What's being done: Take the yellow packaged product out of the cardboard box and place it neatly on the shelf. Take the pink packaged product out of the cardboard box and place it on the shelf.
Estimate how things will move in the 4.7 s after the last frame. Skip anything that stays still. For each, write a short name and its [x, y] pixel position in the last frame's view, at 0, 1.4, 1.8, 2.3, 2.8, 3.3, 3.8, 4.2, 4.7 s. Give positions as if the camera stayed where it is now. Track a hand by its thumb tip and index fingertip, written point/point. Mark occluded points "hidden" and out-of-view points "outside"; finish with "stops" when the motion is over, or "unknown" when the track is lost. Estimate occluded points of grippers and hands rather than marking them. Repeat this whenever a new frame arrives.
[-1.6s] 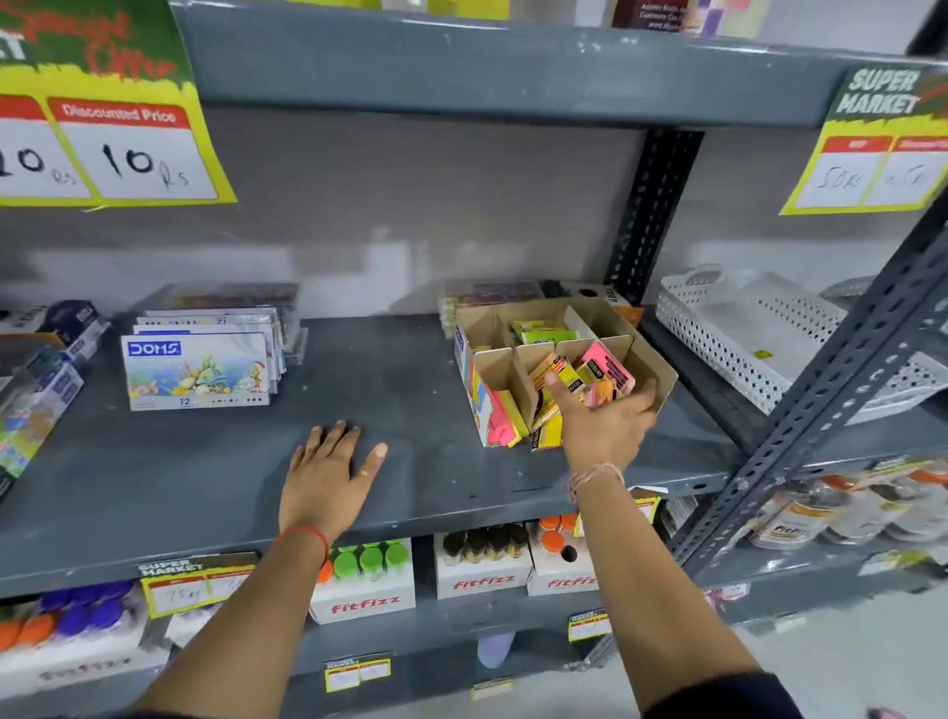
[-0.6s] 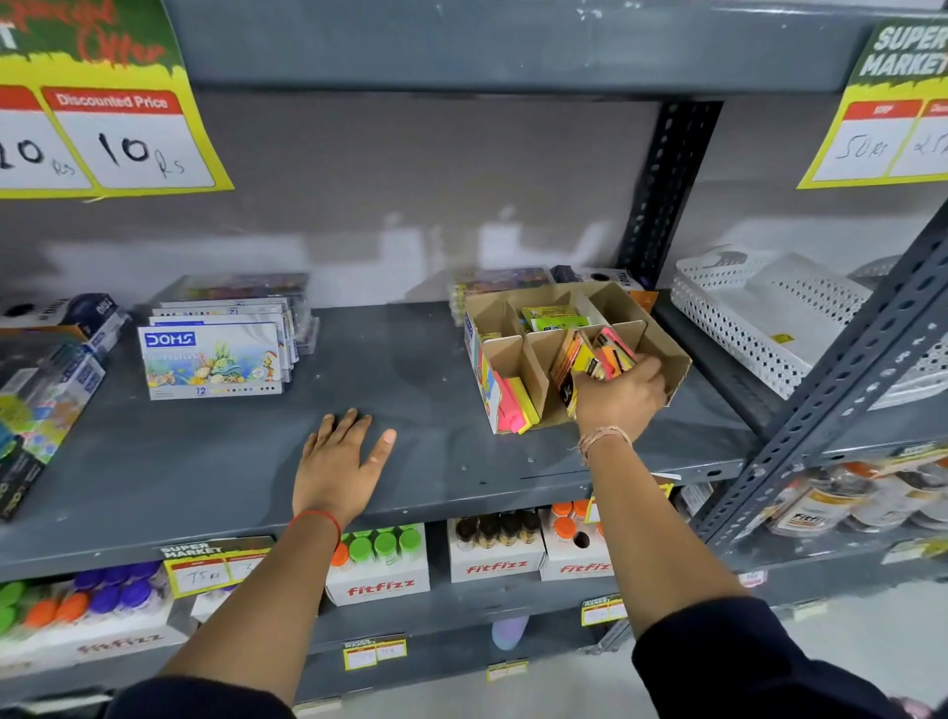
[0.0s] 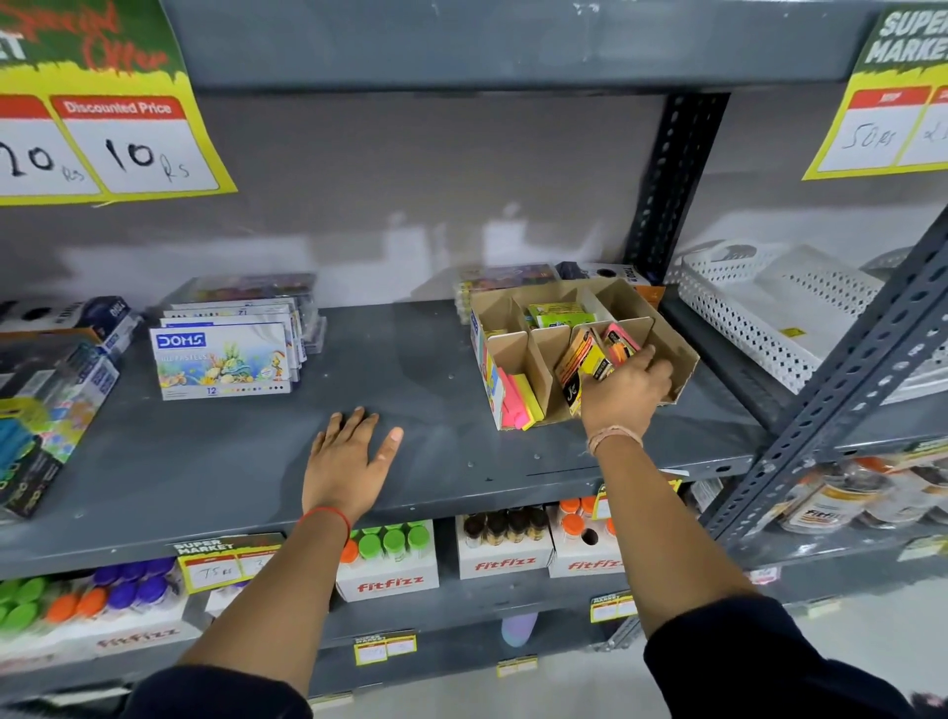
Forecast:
orange sticky-note pack: hidden [398, 385] [406, 376] [395, 340] [332, 361] [349, 393] stops
yellow sticky-note pack: [588, 360] [428, 371] [428, 380] [428, 380] [428, 380] [427, 377] [381, 346] [336, 459] [339, 457]
pink sticky-note pack: hidden [467, 368] [466, 378] [466, 378] [466, 378] [466, 378] [466, 378] [466, 378] [444, 379]
left hand: [393, 431]/[375, 410] [355, 431]/[342, 398] [354, 431]/[341, 400] [308, 437]/[297, 406] [308, 438]/[298, 405] [304, 440]/[300, 406] stops
right hand: [590, 376]/[655, 349] [422, 364]/[428, 342] [441, 354]/[416, 331] [397, 361]/[397, 337] [326, 379]/[332, 360] [386, 385]/[373, 333] [375, 356]/[362, 338] [342, 495]/[333, 442] [456, 410]/[431, 357]

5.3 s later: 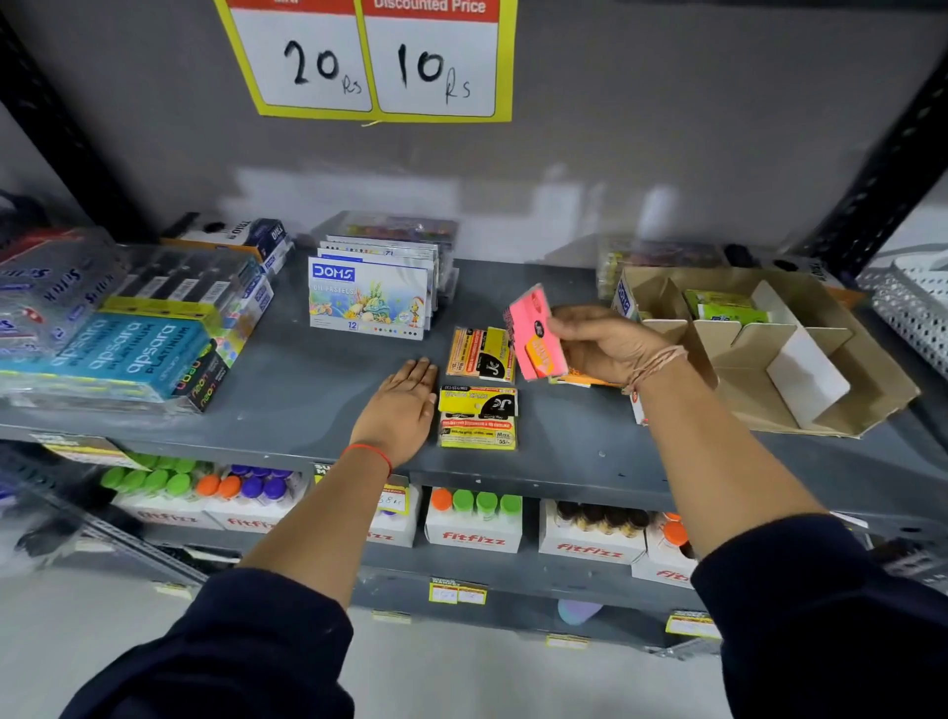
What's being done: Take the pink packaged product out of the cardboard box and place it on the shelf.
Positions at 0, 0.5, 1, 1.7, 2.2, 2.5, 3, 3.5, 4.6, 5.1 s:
pink sticky-note pack: [536, 334] [558, 415] [560, 436] [560, 436] [560, 436] [560, 436] [560, 436] [560, 436] [550, 455] [566, 438]
second orange sticky-note pack: hidden [574, 343] [574, 343] [530, 315] [478, 352] stops
second yellow sticky-note pack: hidden hidden hidden [578, 358] [564, 358] [557, 358] [473, 389] [478, 407] stops
second pink sticky-note pack: [537, 348] [537, 348] [537, 348] [537, 348] [537, 348] [537, 348] [537, 348] hidden [557, 439] [587, 430]
right hand: [547, 335]/[517, 337] [551, 447]/[538, 398] [550, 432]/[538, 393] [529, 348]/[528, 295] [479, 374]/[470, 319] [590, 395]/[550, 323] [476, 432]/[469, 361] [483, 420]/[482, 345] [565, 482]/[540, 392] [581, 466]/[594, 398]

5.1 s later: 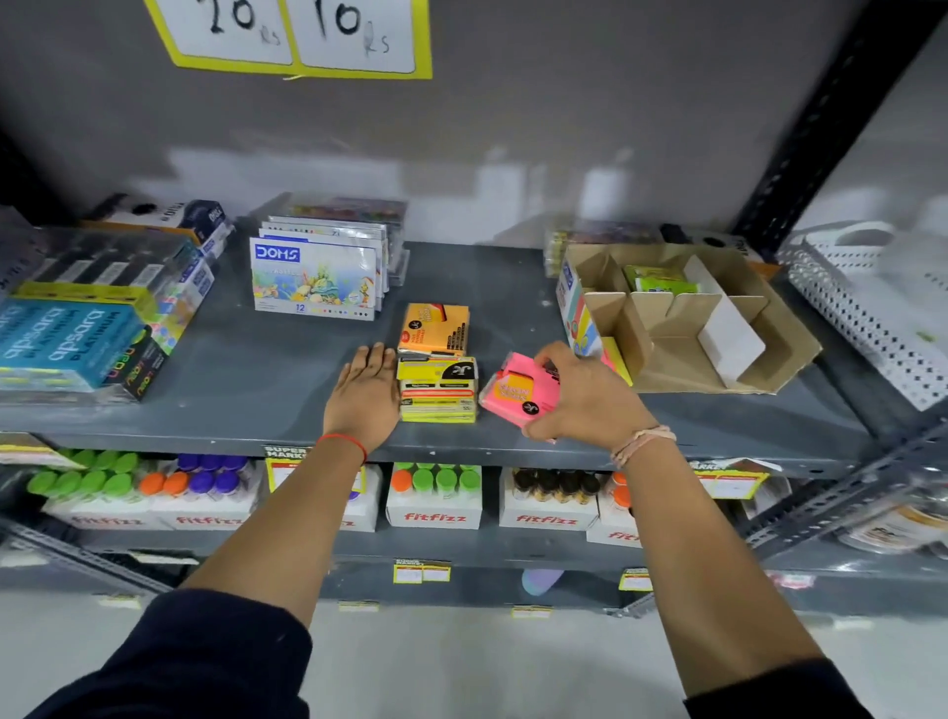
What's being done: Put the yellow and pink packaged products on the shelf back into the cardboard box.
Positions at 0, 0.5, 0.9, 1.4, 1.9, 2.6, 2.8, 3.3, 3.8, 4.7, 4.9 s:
yellow sticky-note pack: [438, 414] [438, 414] [438, 414] [438, 414] [435, 416] [461, 406] [556, 303] hidden hidden hidden hidden
pink sticky-note pack: [511, 405] [640, 309] hidden hidden hidden hidden hidden hidden hidden hidden hidden
second orange sticky-note pack: [436, 328] [436, 328] [436, 328] [436, 328] [436, 328] [436, 328] [436, 328] [436, 328] [436, 328] [440, 335] [456, 323]
second yellow sticky-note pack: [438, 384] [438, 384] [438, 384] [438, 384] [436, 387] [472, 387] [586, 292] [663, 333] [667, 341] [677, 358] [677, 358]
second pink sticky-note pack: [523, 387] [656, 296] [657, 337] [652, 353] [667, 373] stops
left hand: [389, 377]/[387, 340] [390, 378]/[389, 345] [390, 379]/[389, 347] [390, 378]/[389, 345] [388, 377]/[388, 345] [401, 368]/[390, 335] [478, 378]/[466, 347] [492, 392]/[474, 359] [469, 385]/[453, 351] [433, 391]/[420, 357] [435, 393]/[422, 361]
right hand: [525, 430]/[536, 366] [627, 323]/[679, 293] [641, 338]/[670, 336] [664, 335]/[665, 354] [449, 425]/[449, 346] [478, 429]/[484, 360] [565, 337]/[608, 289] [645, 339]/[676, 343] [613, 277]/[633, 259] [450, 362]/[451, 299] [461, 353]/[478, 314]

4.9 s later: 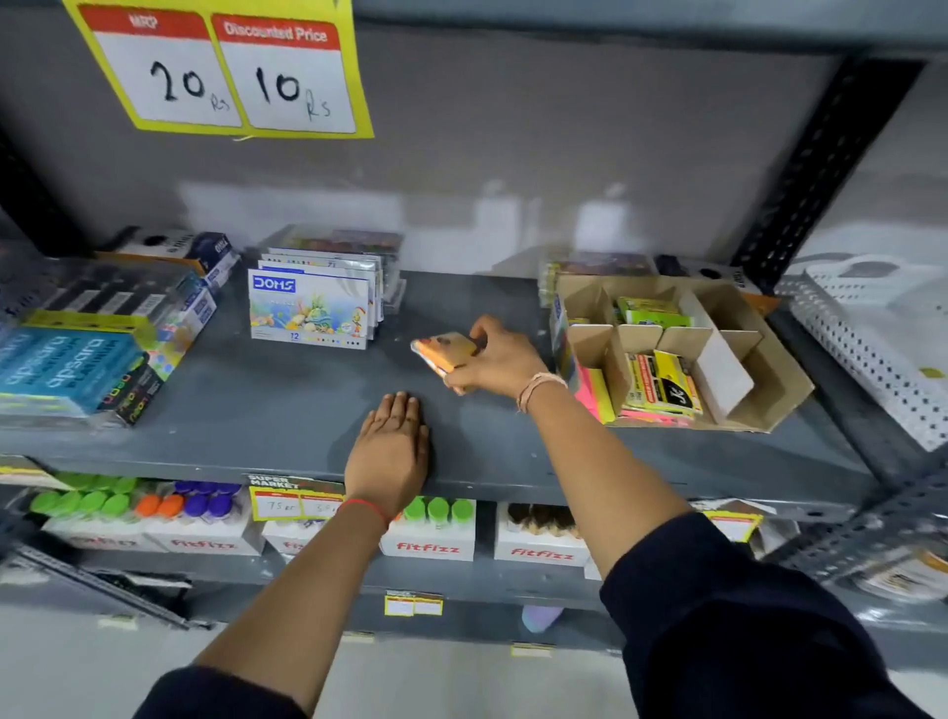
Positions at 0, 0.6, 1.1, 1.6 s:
second orange sticky-note pack: [444, 353] [653, 358] [660, 375] [660, 375]
left hand: [420, 423]/[411, 389] [484, 417]/[471, 383] stops
right hand: [447, 383]/[466, 344] [632, 366]/[684, 363] [666, 410]/[685, 399] [694, 420]/[705, 405]

